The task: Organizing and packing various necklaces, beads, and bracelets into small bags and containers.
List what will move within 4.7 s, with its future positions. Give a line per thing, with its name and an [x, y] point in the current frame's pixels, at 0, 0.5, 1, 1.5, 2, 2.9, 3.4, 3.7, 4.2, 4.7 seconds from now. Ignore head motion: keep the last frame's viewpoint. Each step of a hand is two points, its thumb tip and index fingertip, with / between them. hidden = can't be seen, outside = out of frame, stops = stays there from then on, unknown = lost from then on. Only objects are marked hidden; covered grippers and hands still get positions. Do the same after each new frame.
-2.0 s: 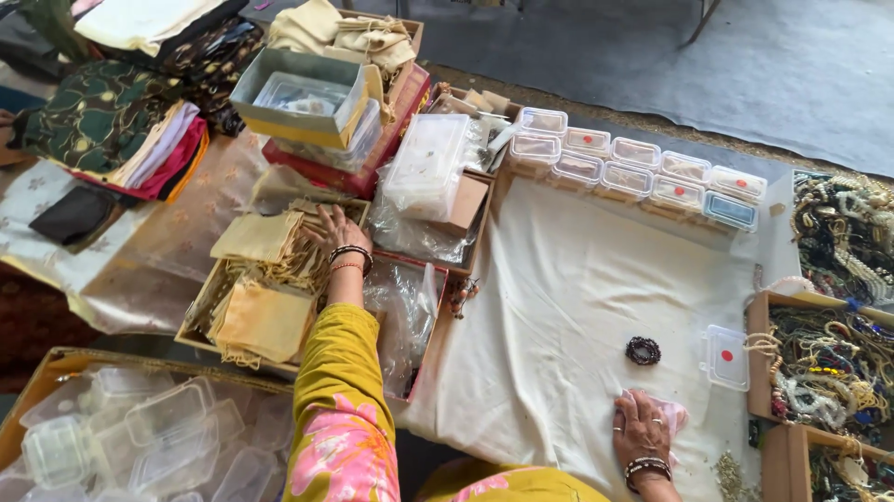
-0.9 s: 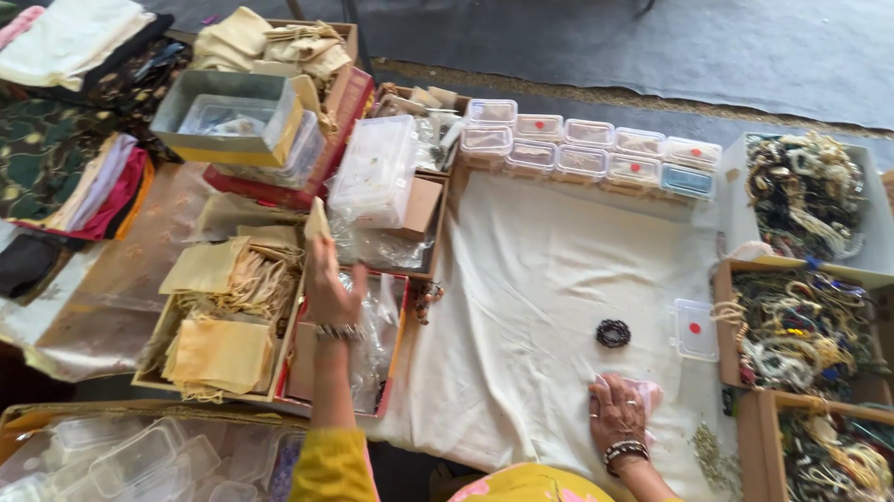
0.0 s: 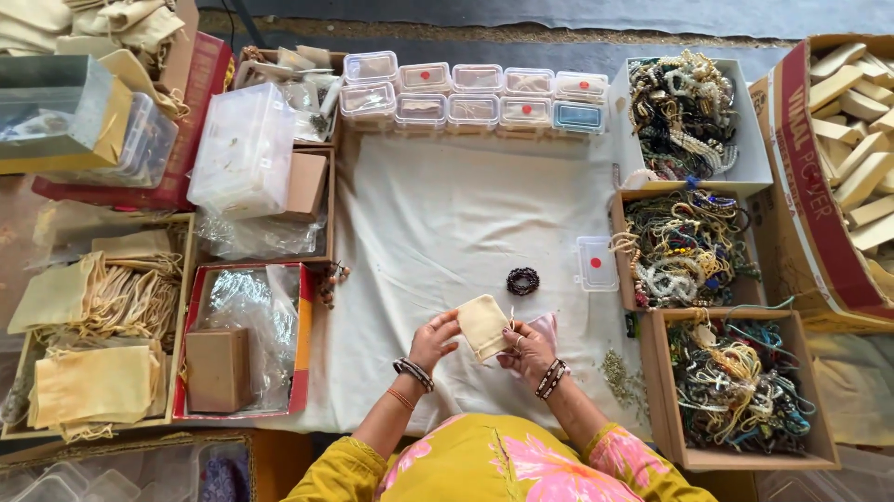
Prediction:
beige drawstring pouch: [483, 325] [472, 321] [455, 333] [437, 317] [441, 297] [442, 300] [440, 303] [442, 303] [438, 303] [453, 309]
dark beaded bracelet: [522, 282] [522, 282] [522, 282] [522, 282] [511, 285] [465, 319] [468, 326] [469, 325] [458, 324] hidden
left hand: [454, 322]/[459, 311] [467, 345]/[469, 326] [437, 330]/[439, 323] [428, 326]/[433, 321] [439, 304]/[442, 302] [457, 324]/[463, 308] [452, 328]/[459, 310] [451, 328]/[459, 311] [445, 326]/[454, 307] [455, 332]/[468, 317]
right hand: [507, 330]/[504, 327] [481, 333]/[476, 329] [470, 337]/[469, 327] [471, 347]/[479, 333] [504, 295]/[518, 270] [469, 318]/[466, 309] [462, 325]/[476, 314] [460, 323]/[473, 321] [459, 326]/[458, 320] [465, 323]/[476, 318]

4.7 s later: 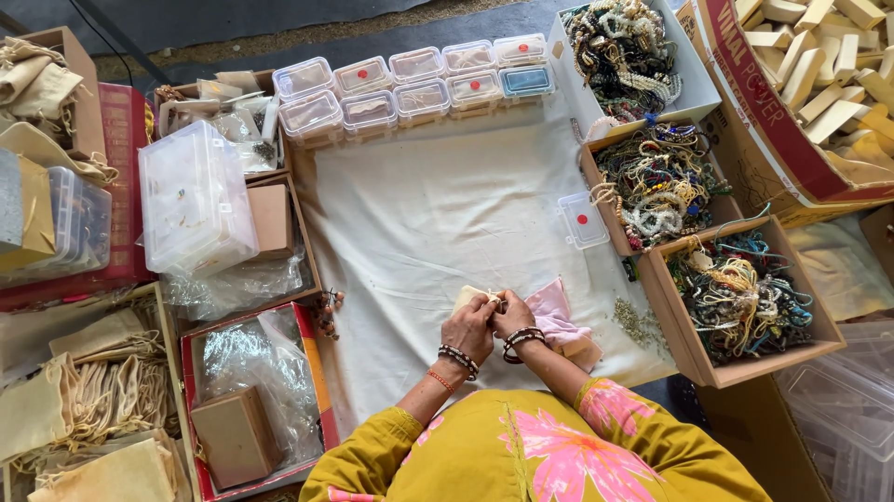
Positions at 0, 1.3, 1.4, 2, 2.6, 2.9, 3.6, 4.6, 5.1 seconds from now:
beige drawstring pouch: [471, 298] [475, 292] [473, 291] [474, 297] [475, 328] [475, 335] [475, 323] [472, 299] [475, 301]
left hand: [485, 320]/[494, 302] [448, 305]/[443, 287] [463, 312]/[448, 286] [456, 305]/[432, 262] [459, 308]/[465, 266] [433, 299]/[432, 281] [444, 300]/[442, 297] [456, 268]/[453, 267] [471, 283]/[466, 281]
right hand: [486, 308]/[495, 301] [502, 306]/[494, 285] [496, 296]/[491, 272] [494, 311]/[500, 298] [489, 323]/[485, 318] [508, 302]/[512, 299] [509, 294]/[514, 292] [491, 274]/[492, 274] [490, 285]/[489, 279]

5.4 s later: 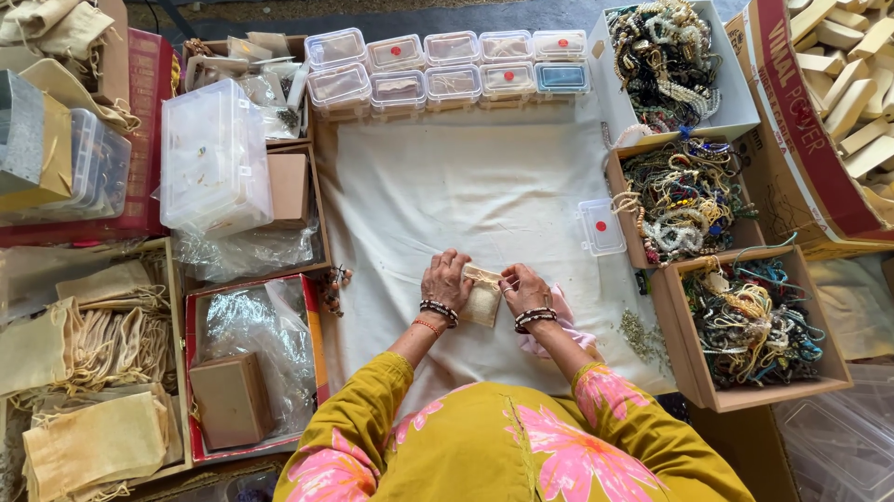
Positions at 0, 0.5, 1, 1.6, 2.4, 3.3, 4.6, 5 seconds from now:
beige drawstring pouch: [481, 298] [484, 298] [483, 297] [481, 291] [480, 291] [465, 306] [446, 287] [446, 288]
small clear plastic box with red dot: [602, 227] [602, 227] [602, 227] [602, 227] [602, 227] [599, 228] [478, 264] [472, 258]
left hand: [470, 282]/[468, 261] [478, 279]/[477, 264] [469, 280]/[470, 275] [465, 292]/[462, 295] [470, 300]/[471, 293] [455, 302]/[455, 302] [431, 283]/[435, 281] [432, 283]/[434, 283]
right hand: [502, 282]/[505, 275] [511, 297]/[511, 291] [496, 288]/[498, 266] [495, 299]/[497, 295] [490, 315]/[493, 294] [592, 250]/[593, 261] [497, 280]/[509, 286] [500, 272]/[498, 276]

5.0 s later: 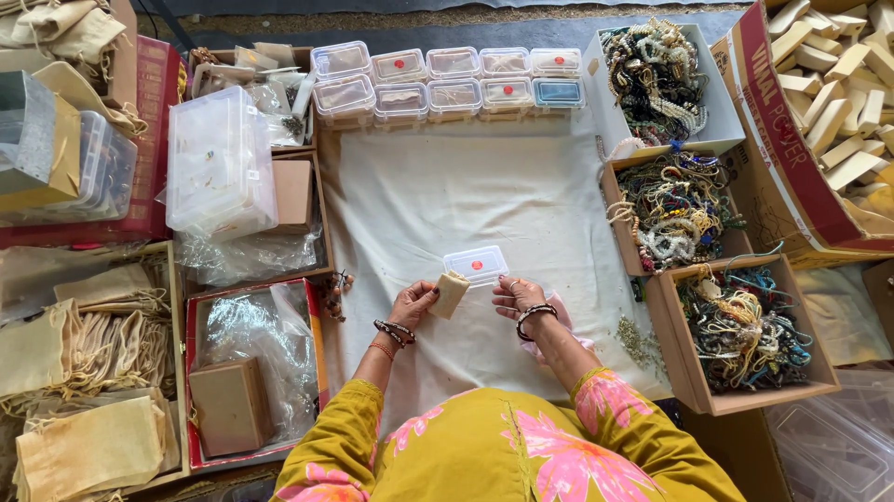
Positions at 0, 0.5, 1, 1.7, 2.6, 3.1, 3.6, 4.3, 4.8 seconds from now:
beige drawstring pouch: [448, 294] [461, 302] [485, 287] [485, 283] hidden hidden hidden hidden hidden
small clear plastic box with red dot: [475, 265] [485, 273] [485, 270] [492, 272] [484, 275] [478, 277] [478, 280] [486, 281] [481, 289]
pink cloth: [552, 330] [552, 330] [552, 330] [552, 330] [552, 330] [549, 318] [471, 267] [464, 268] [523, 233]
left hand: [434, 289]/[437, 289] [448, 295]/[451, 296] [477, 277]/[475, 277] [465, 276]/[468, 264] [476, 298]/[470, 267] [473, 308]/[454, 265] [475, 317]/[452, 271] [470, 320]/[449, 278] [479, 321]/[452, 282]
right hand: [502, 279]/[500, 283] [515, 261]/[509, 264] [497, 282]/[494, 270] [500, 270]/[515, 259] [507, 295]/[501, 282] [539, 340]/[548, 311] [468, 295]/[468, 270] [457, 308]/[460, 273] [510, 253]/[514, 249]

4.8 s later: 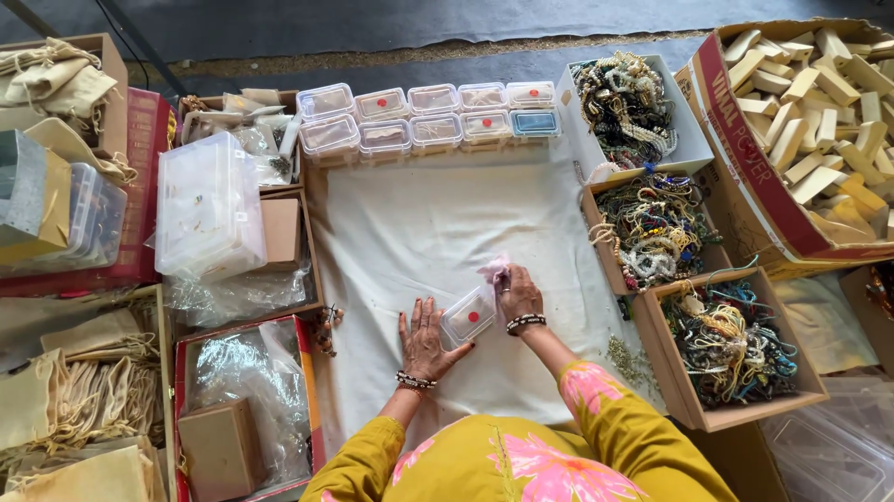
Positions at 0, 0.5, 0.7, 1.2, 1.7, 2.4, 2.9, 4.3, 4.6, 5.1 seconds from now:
small clear plastic box with red dot: [469, 315] [463, 325] [464, 326] [470, 320] [461, 330] [480, 356] [475, 337] [468, 349] [452, 317] [476, 339]
pink cloth: [496, 269] [473, 291] [477, 288] [483, 281] [472, 295] [496, 334] [513, 352] [504, 344] [502, 372] [513, 315]
left hand: [470, 348]/[440, 310] [473, 354]/[444, 312] [473, 354]/[444, 313] [473, 352]/[446, 314] [470, 351]/[446, 315] [486, 344]/[477, 327] [471, 334]/[469, 313] [468, 321]/[461, 304] [447, 305]/[429, 301] [471, 339]/[471, 324]
right hand: [496, 278]/[500, 273] [467, 309]/[470, 286] [473, 319]/[463, 298] [476, 299]/[484, 273] [456, 320]/[461, 294] [497, 330]/[497, 319] [501, 312]/[487, 307] [499, 315]/[485, 315] [478, 327]/[475, 316] [502, 311]/[506, 301]

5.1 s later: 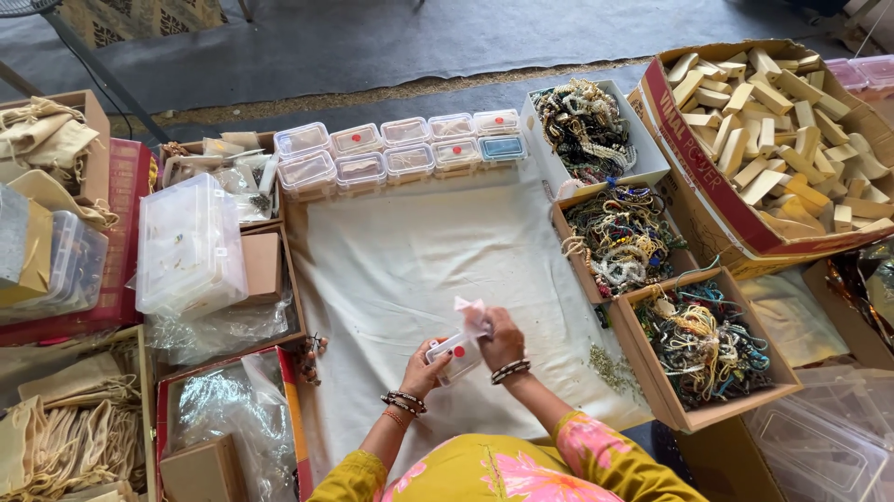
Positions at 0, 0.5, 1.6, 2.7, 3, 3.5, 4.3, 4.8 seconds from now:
pink cloth: [474, 317] [451, 323] [489, 330] [472, 316] [486, 324] [510, 319] [421, 357] [435, 340]
left hand: [450, 354]/[450, 341] [448, 357]/[449, 344] [439, 355]/[435, 334] [436, 356]/[437, 339] [432, 351]/[433, 336] [439, 357]/[432, 334] [407, 338]/[429, 335] [406, 339]/[431, 333]
right hand: [477, 324]/[480, 314] [460, 337]/[456, 320] [505, 357]/[498, 330] [475, 339]/[467, 321] [481, 333]/[484, 313] [509, 337]/[500, 326] [426, 381]/[414, 349] [432, 364]/[421, 338]

